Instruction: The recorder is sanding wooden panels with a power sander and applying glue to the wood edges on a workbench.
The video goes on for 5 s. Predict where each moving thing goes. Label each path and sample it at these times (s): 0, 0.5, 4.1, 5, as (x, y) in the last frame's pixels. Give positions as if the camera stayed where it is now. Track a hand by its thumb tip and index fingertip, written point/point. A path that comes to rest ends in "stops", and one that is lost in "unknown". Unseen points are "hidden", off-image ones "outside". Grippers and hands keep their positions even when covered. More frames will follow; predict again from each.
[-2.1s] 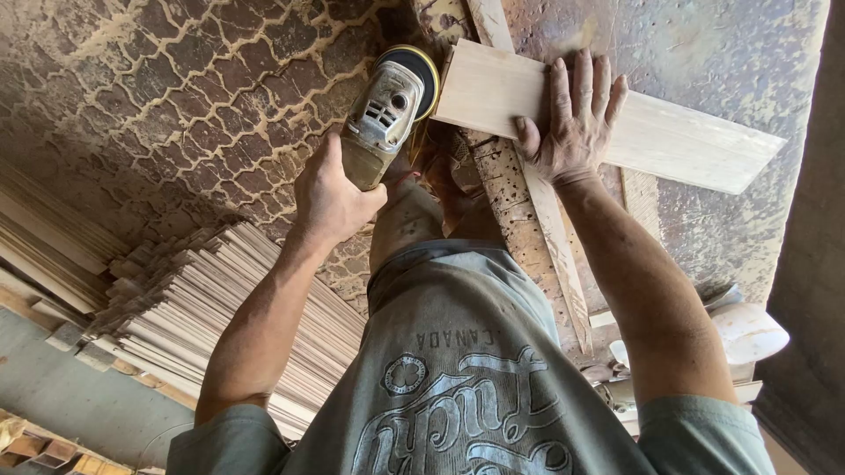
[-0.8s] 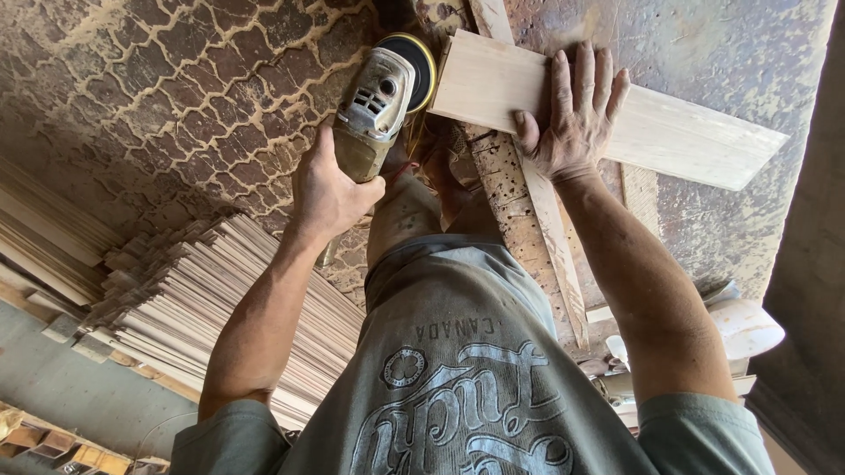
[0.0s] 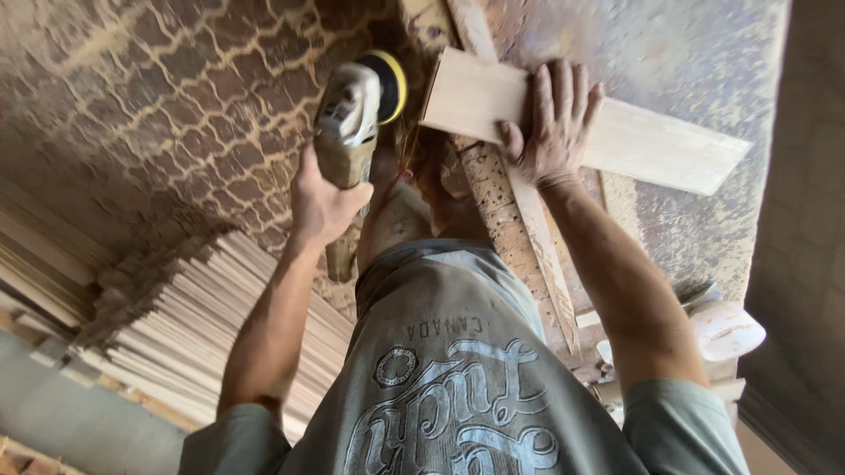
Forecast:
olive power sander with yellow pad: (346, 148) (249, 186) (629, 219) (588, 275)
pale wooden panel: (585, 124) outside stops
pale wooden panel: hidden hidden (608, 363) (589, 238)
left hand: (364, 186)/(341, 134) (297, 175)/(235, 180) (627, 240)/(621, 198) (581, 291)/(579, 268)
right hand: (505, 124)/(542, 67) (359, 293)/(384, 278) (554, 379)/(566, 397) (553, 297)/(588, 275)

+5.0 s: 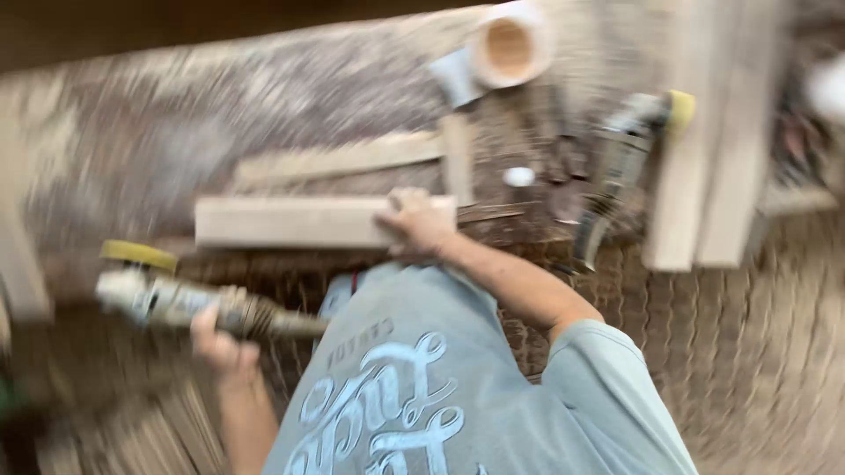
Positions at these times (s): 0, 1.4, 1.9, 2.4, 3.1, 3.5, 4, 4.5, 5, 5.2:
olive power sander with yellow pad: (195, 305) (182, 344) (194, 324) (190, 315) (159, 234) (152, 254) (144, 276) stops
pale wooden panel: (325, 222) (280, 204) (297, 199) (297, 199) (297, 199) (297, 199) (297, 199) (297, 199) (256, 230) (251, 231)
small white glue bottle: (519, 177) (519, 177) (519, 177) (519, 177) (519, 177) (519, 177) (393, 198) (174, 287) (132, 286) (138, 283)
left hand: (208, 310)/(216, 297) (178, 339)/(155, 325) (180, 314)/(160, 316) (163, 320)/(181, 296) (155, 275)/(139, 261) unknown
right hand: (395, 253)/(380, 219) (288, 262)/(273, 248) (248, 365)/(264, 338) (251, 361)/(252, 354) (193, 319)/(193, 304) (469, 216)/(496, 206) (387, 214)/(392, 188) (272, 236)/(253, 197) (280, 230)/(270, 182) (281, 230)/(271, 183)

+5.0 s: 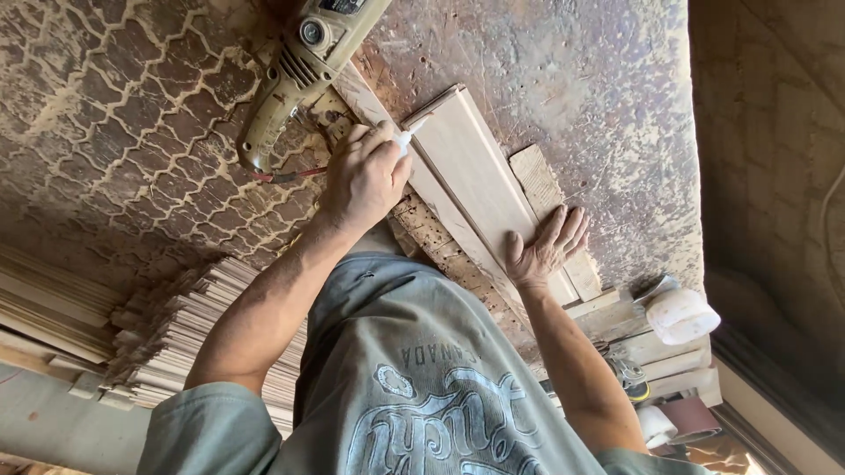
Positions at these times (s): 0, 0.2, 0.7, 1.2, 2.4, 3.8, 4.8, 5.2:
olive power sander with yellow pad: (323, 33) (323, 33) (323, 33) (323, 33) (323, 33) (414, 67) (387, 247) (388, 164)
pale wooden panel: (486, 187) (485, 188) (488, 189) (490, 190) (592, 311) stops
small white glue bottle: (403, 141) (408, 142) (405, 136) (399, 136) (551, 299) (634, 420) stops
left hand: (408, 151)/(397, 155) (408, 156)/(401, 161) (409, 150)/(400, 153) (405, 146)/(393, 151) (506, 267)/(511, 255) (392, 226)/(391, 218) (400, 318)/(391, 291) (419, 238)/(421, 208)
right hand: (507, 230)/(561, 205) (507, 231)/(561, 206) (510, 232)/(565, 207) (509, 233)/(564, 208) (495, 269)/(521, 239) (488, 282)/(501, 255) (375, 287)/(395, 263) (382, 195)/(397, 176)

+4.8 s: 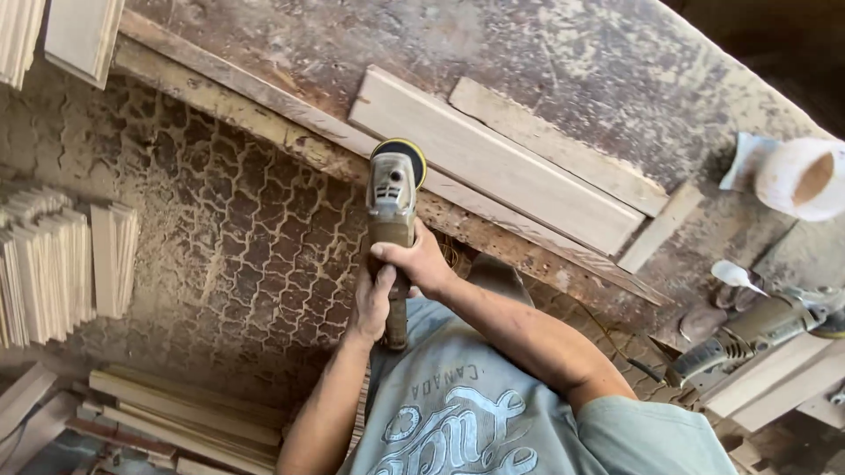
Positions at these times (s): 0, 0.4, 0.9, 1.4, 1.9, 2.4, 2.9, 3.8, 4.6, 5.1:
olive power sander with yellow pad: (391, 231) (367, 162) (458, 211) (401, 188) (538, 262) (427, 204) (573, 273) (517, 246) (336, 179) (540, 268)
left hand: (392, 261)/(393, 254) (367, 188)/(370, 173) (445, 227)/(443, 228) (383, 210)/(392, 218) (520, 270)/(503, 267) (413, 230)/(423, 224) (559, 281)/(543, 276) (498, 262)/(489, 257) (325, 201)/(343, 192) (518, 278)/(509, 277)
right hand: (367, 249)/(385, 230) (338, 179)/(354, 166) (439, 215)/(445, 211) (377, 198)/(388, 194) (521, 259)/(517, 253) (403, 214)/(413, 203) (570, 266)/(560, 262) (497, 243)/(500, 235) (301, 189)/(325, 179) (519, 270)/(525, 259)

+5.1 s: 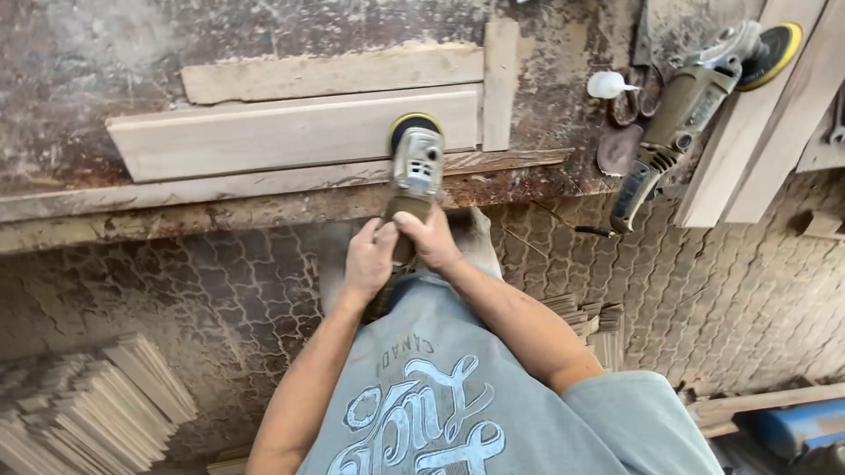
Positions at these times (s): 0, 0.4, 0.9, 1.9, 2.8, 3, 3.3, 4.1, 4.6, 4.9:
olive power sander with yellow pad: (408, 205) (349, 217) (2, 318) (331, 198) (217, 188) (183, 210) (183, 204) (168, 290) (320, 239) (363, 224)
pale wooden panel: (301, 133) (301, 133) (301, 133) (301, 133) (299, 137) (234, 168) outside hidden hidden hidden
left hand: (396, 227)/(397, 228) (362, 233)/(367, 236) (144, 306)/(169, 282) (374, 209)/(371, 190) (223, 195)/(232, 188) (163, 224)/(171, 210) (36, 324)/(32, 305) (215, 289)/(214, 223) unknown
right hand: (396, 217)/(401, 200) (367, 225)/(371, 209) (116, 300)/(152, 263) (384, 193)/(381, 157) (314, 169)/(316, 119) (286, 173)/(288, 129) (288, 160)/(280, 143) (236, 277)/(217, 226) (560, 188)/(565, 173) (659, 178)/(674, 181)

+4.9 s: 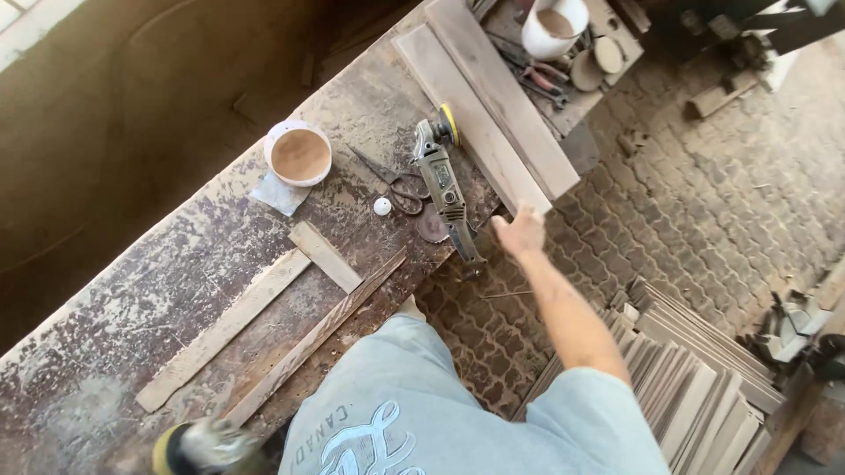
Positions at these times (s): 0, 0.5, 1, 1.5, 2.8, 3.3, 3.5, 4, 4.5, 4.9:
olive power sander with yellow pad: outside (273, 419) (269, 407) outside outside outside outside outside hidden hidden
wooden panel with dark grain streak: (473, 121) (471, 116) (499, 157) (239, 271) (238, 405) (248, 383) (240, 391) stops
small white glue bottle: (382, 206) (382, 206) (382, 206) (382, 206) (382, 206) (382, 206) (370, 201) (335, 336) (330, 367) hidden
right hand: (489, 218)/(508, 207) (494, 223)/(532, 183) (536, 213)/(557, 233) (362, 282)/(392, 268) (274, 421)/(258, 403) (350, 260)/(368, 236) (352, 230)/(354, 196) (319, 351)/(312, 328) (309, 345)/(310, 342) (325, 361)/(319, 359)

